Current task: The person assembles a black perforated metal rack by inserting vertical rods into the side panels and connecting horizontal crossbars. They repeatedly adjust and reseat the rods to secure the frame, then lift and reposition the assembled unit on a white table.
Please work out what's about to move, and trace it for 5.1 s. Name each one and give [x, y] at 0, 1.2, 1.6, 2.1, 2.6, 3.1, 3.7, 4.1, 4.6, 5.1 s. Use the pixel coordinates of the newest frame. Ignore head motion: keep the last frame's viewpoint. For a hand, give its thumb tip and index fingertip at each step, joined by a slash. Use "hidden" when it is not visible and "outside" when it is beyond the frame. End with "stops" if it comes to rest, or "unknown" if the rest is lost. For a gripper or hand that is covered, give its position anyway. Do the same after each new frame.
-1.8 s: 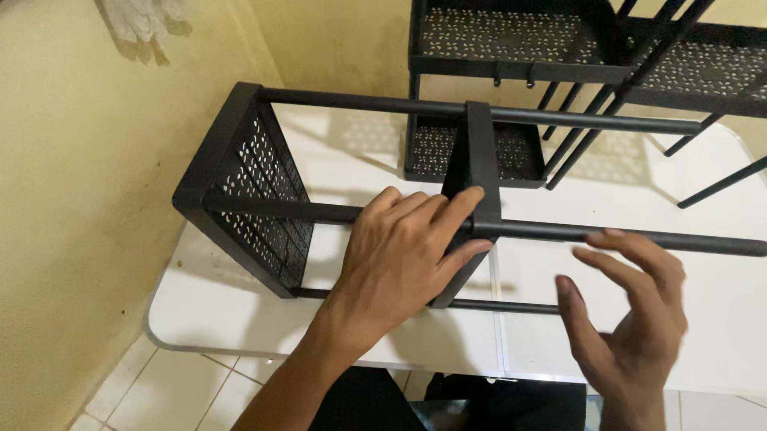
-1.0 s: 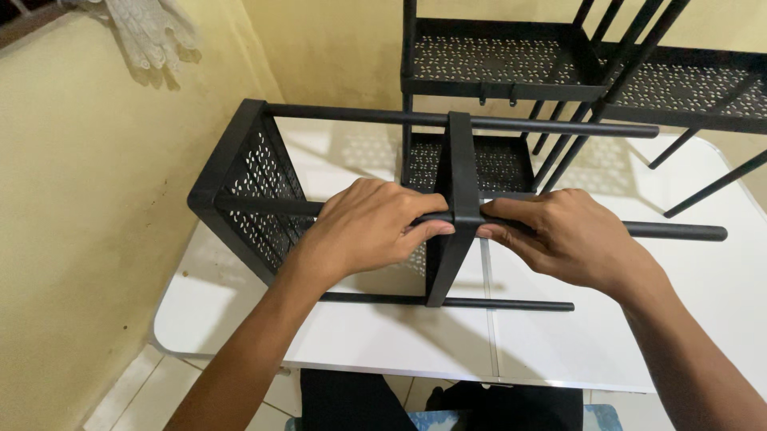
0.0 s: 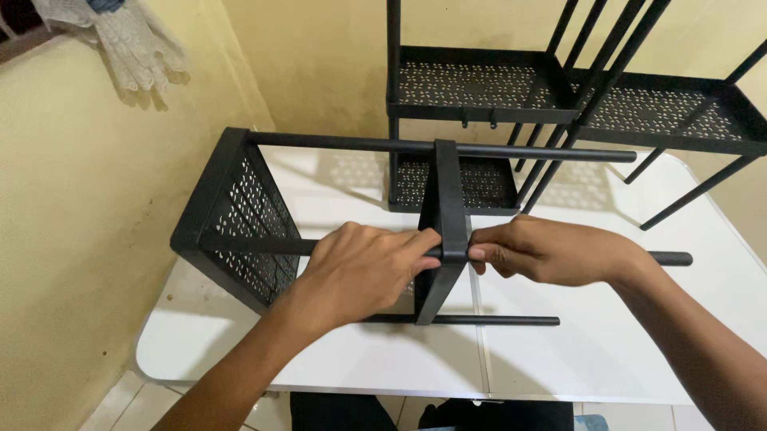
black two-tray perforated rack with rods: [393, 225] [379, 268] [381, 266] [382, 261] [380, 263] [382, 264] [379, 259] [382, 257] [383, 255] [381, 262]
left hand: [437, 265]/[422, 249] [405, 367]/[404, 350] [407, 366]/[402, 353] [408, 356]/[397, 327] [321, 301]/[355, 337] [331, 306]/[360, 344] [372, 360]/[355, 386] [406, 333]/[398, 318] [402, 338]/[380, 337] [411, 348]/[373, 357]
right hand: [471, 253]/[482, 270] [449, 361]/[443, 348] [448, 360]/[443, 350] [451, 356]/[456, 332] [524, 298]/[529, 337] [522, 307]/[527, 343] [467, 362]/[472, 348] [444, 334]/[443, 316] [452, 331]/[442, 317] [443, 334]/[442, 335]

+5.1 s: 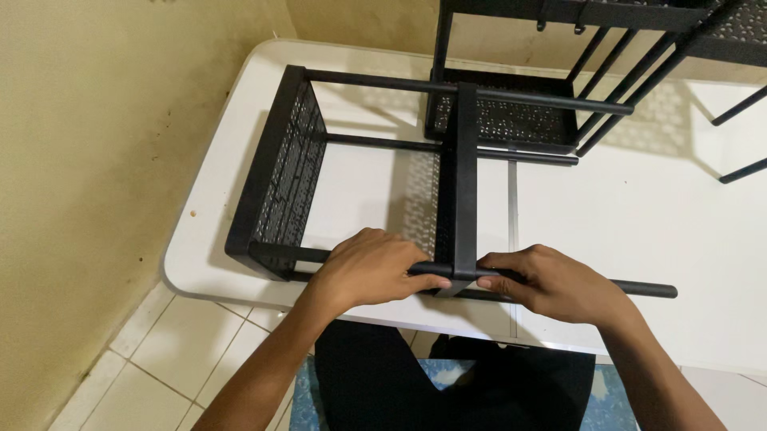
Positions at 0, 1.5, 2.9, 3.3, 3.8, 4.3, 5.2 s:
left hand: [440, 292]/[398, 295] [423, 284]/[408, 274] [447, 283]/[416, 280] [444, 285]/[415, 259] [441, 284]/[428, 261] [448, 277]/[423, 249] [402, 235]/[409, 276]
right hand: [479, 281]/[476, 280] [496, 279]/[491, 287] [471, 275]/[481, 286] [496, 283]/[491, 272] [475, 281]/[473, 265] [487, 276]/[498, 252] [484, 286]/[500, 284]

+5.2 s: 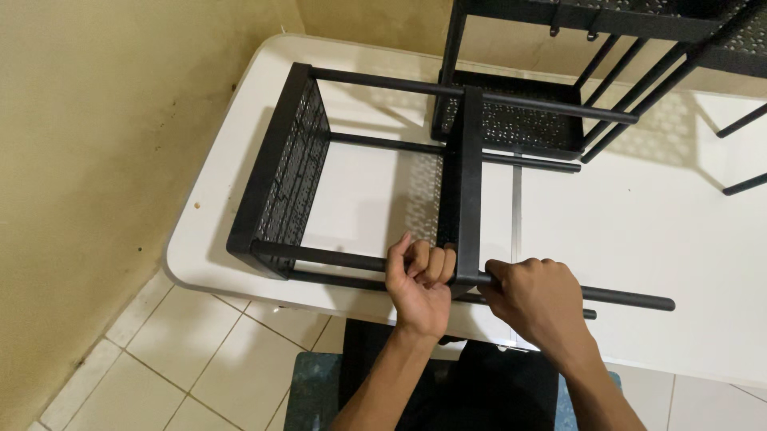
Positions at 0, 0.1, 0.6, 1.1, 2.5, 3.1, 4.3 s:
left hand: [405, 234]/[411, 276] [407, 236]/[412, 276] [419, 251]/[426, 261] [430, 310]/[420, 308] [439, 284]/[406, 286] [437, 325]/[396, 308] [428, 345]/[397, 327]
right hand: [484, 288]/[500, 286] [483, 289]/[499, 290] [482, 293]/[483, 273] [492, 293]/[490, 274] [480, 284]/[495, 293] [482, 327]/[488, 310] [469, 352]/[474, 330]

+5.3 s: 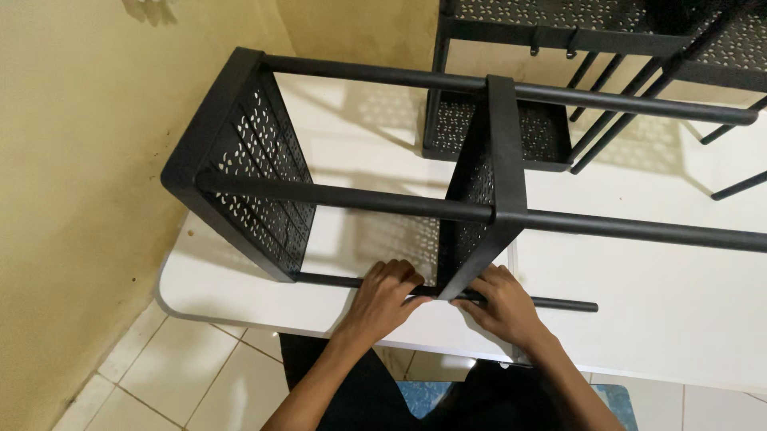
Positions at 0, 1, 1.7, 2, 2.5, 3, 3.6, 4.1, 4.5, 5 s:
black two-tray perforated rack with rods: [425, 186] [426, 200] [428, 197] [425, 199] [428, 195] [427, 191] [435, 190] [439, 193] [439, 196] [412, 201]
left hand: [428, 303]/[417, 282] [430, 298]/[425, 280] [421, 303]/[425, 285] [417, 298]/[419, 282] [435, 307]/[429, 284] [380, 247]/[405, 200] [321, 180]/[363, 230] [328, 186]/[364, 236] [335, 202]/[362, 250] [343, 269]/[359, 301]
right hand: [457, 304]/[458, 287] [459, 302]/[455, 288] [460, 305]/[464, 291] [459, 301]/[460, 290] [453, 301]/[454, 286] [468, 297]/[468, 282] [715, 233]/[669, 271] [716, 249]/[669, 284] [715, 261]/[671, 294] [596, 281]/[586, 312]

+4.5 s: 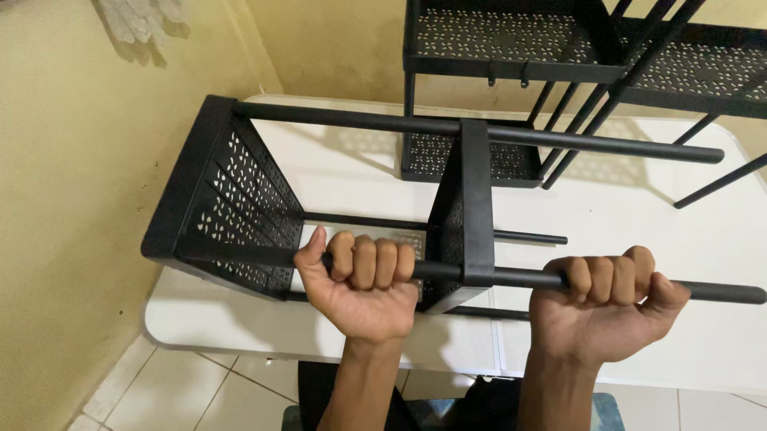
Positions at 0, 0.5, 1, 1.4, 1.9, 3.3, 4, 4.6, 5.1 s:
black two-tray perforated rack with rods: [413, 224] [391, 228] [384, 227] [381, 226] [383, 226] stops
left hand: [314, 233]/[342, 277] [326, 296]/[343, 326] [344, 310]/[347, 308] [320, 330]/[309, 324] [394, 325]/[373, 294] [425, 307]/[399, 295] [423, 312]/[400, 293] [423, 311]/[399, 301] [424, 312]/[397, 305]
right hand: [668, 277]/[633, 309] [569, 298]/[562, 329] [524, 293]/[507, 310] [508, 309]/[495, 306] [534, 323]/[513, 327] [478, 316]/[486, 305] [492, 349]/[487, 323] [453, 309]/[456, 300] [451, 308]/[453, 303]

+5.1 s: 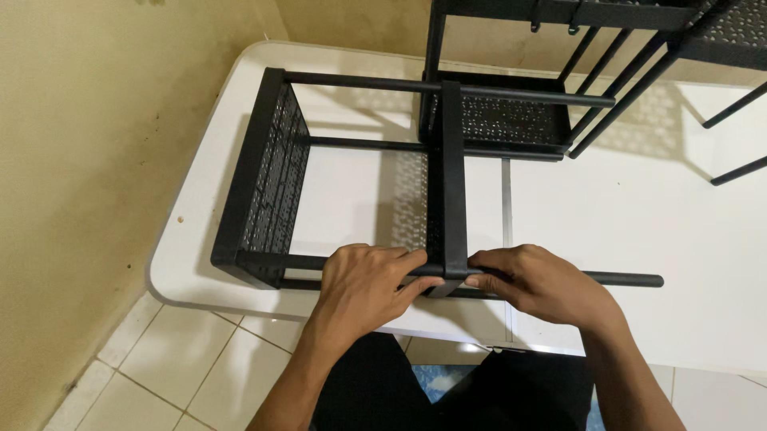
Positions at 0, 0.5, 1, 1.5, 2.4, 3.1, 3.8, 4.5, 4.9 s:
left hand: [438, 286]/[409, 276] [434, 283]/[412, 268] [438, 291]/[414, 292] [442, 291]/[423, 292] [451, 300]/[436, 293] [450, 302]/[426, 297] [453, 301]/[433, 295] [447, 309]/[431, 271] [419, 300]/[409, 283]
right hand: [467, 283]/[468, 278] [464, 280]/[472, 274] [481, 299]/[466, 271] [478, 297]/[466, 277] [479, 303]/[481, 290] [602, 308]/[624, 318] [516, 306]/[510, 283] [468, 321]/[480, 297] [438, 234]/[475, 253]

